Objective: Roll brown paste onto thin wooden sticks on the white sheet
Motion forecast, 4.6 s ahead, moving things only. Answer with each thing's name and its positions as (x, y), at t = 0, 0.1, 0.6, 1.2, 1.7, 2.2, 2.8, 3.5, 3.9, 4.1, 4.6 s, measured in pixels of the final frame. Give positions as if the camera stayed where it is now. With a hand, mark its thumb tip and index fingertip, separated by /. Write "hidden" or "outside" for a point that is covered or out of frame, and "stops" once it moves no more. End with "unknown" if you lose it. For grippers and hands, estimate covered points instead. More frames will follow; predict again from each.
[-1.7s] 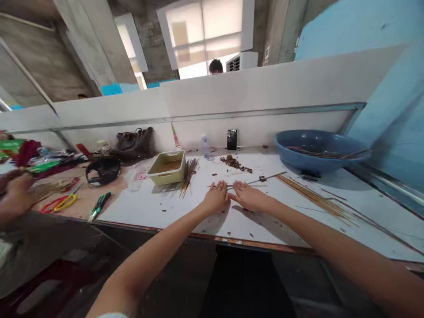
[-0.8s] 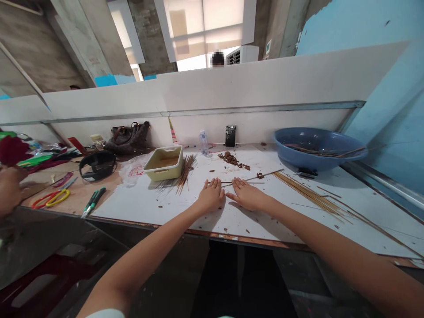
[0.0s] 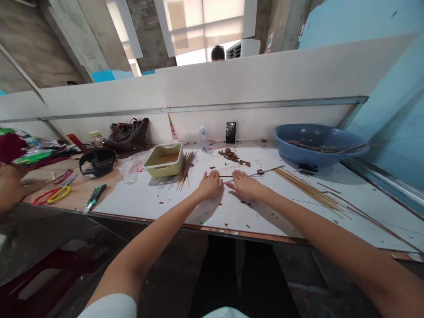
left hand: (220, 181)/(219, 173) (220, 180)/(219, 172) (218, 181)/(218, 173) (216, 181)/(216, 174) (215, 182)/(215, 175) (212, 196)/(217, 186) (217, 188)/(220, 179) (233, 175)/(233, 175) stops
right hand: (226, 185)/(231, 174) (226, 185)/(230, 173) (227, 185)/(230, 174) (228, 185)/(231, 174) (228, 186)/(232, 175) (241, 208)/(238, 190) (245, 182)/(243, 182) (237, 175)/(235, 173) stops

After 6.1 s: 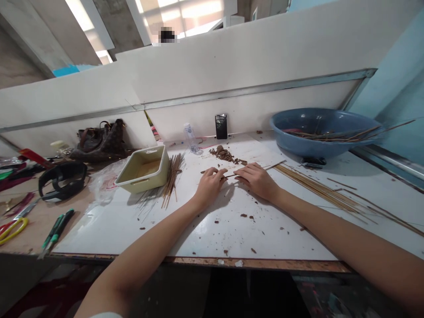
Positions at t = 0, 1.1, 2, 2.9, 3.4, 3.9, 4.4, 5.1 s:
left hand: (224, 178)/(227, 172) (222, 179)/(224, 181) (226, 187)/(221, 176) (225, 185)/(220, 174) (222, 185)/(221, 177) (223, 185)/(220, 176) (220, 184)/(216, 174) (218, 185)/(218, 175)
right hand: (237, 178)/(233, 176) (240, 176)/(235, 168) (228, 192)/(230, 177) (226, 190)/(229, 175) (244, 179)/(242, 178) (248, 171)/(247, 176) (222, 186)/(227, 174) (224, 189)/(226, 175)

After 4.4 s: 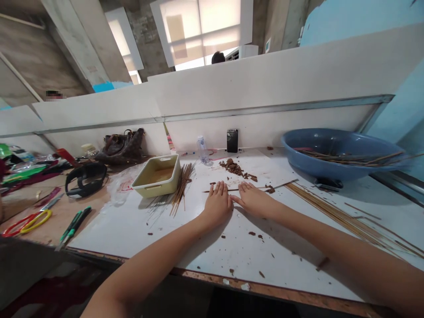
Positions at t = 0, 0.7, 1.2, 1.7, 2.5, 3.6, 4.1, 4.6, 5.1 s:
thin wooden stick coated with brown paste: (235, 190) (235, 190) (236, 191) (235, 191) (241, 194) (242, 197) (242, 197) (237, 190) (238, 193)
left hand: (230, 197)/(226, 186) (228, 197)/(228, 188) (228, 197)/(227, 188) (228, 196)/(226, 188) (242, 196)/(243, 195) (244, 198)/(245, 199) (245, 198)/(244, 202) (236, 193)/(237, 195) (238, 195)/(239, 195)
right hand: (232, 199)/(237, 187) (233, 202)/(236, 188) (234, 201)/(236, 189) (235, 201)/(236, 188) (254, 194)/(252, 195) (246, 199)/(245, 202) (246, 200)/(249, 203) (275, 181)/(273, 185) (268, 185)/(265, 186)

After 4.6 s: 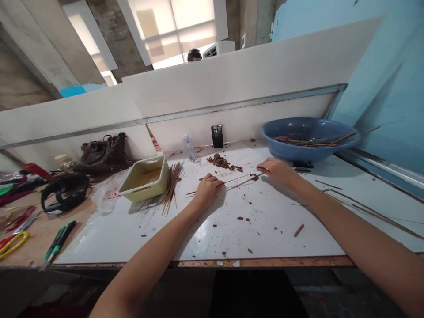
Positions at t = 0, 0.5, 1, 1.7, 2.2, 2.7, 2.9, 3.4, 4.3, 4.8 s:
left hand: (222, 185)/(224, 187) (225, 187)/(226, 187) (230, 189)/(232, 190) (231, 189)/(233, 190) (232, 190)/(233, 191) (231, 188)/(232, 186) (231, 187)/(232, 186) (230, 188)/(231, 188) (221, 191)/(217, 180) (219, 193)/(217, 180)
right hand: (257, 170)/(256, 174) (251, 175)/(249, 176) (233, 192)/(229, 190) (235, 190)/(231, 191) (234, 190)/(231, 190) (236, 188)/(232, 189) (236, 187)/(232, 189) (236, 186)/(233, 187) (221, 186)/(222, 181) (217, 189)/(218, 182)

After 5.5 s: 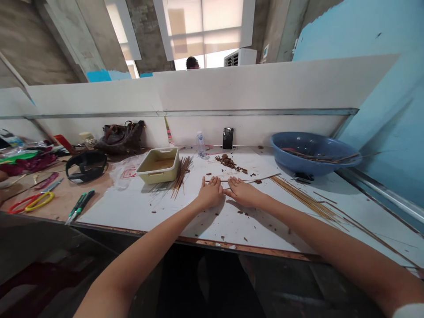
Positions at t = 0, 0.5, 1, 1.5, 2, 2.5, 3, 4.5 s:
left hand: (220, 186)/(221, 177) (219, 187)/(220, 178) (218, 186)/(218, 178) (217, 185)/(216, 178) (215, 185)/(215, 177) (212, 185)/(212, 177) (211, 186)/(212, 179) (220, 191)/(222, 181)

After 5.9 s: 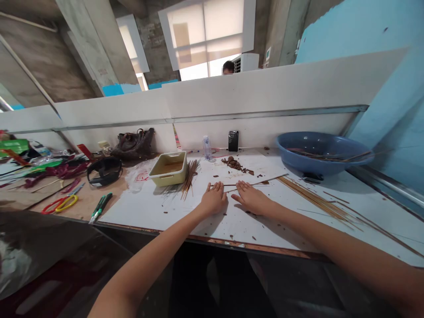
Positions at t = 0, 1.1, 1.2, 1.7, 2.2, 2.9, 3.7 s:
left hand: (225, 192)/(222, 184) (222, 191)/(220, 183) (222, 188)/(220, 181) (221, 189)/(220, 182) (218, 191)/(219, 182) (217, 188)/(218, 180) (218, 199)/(217, 187)

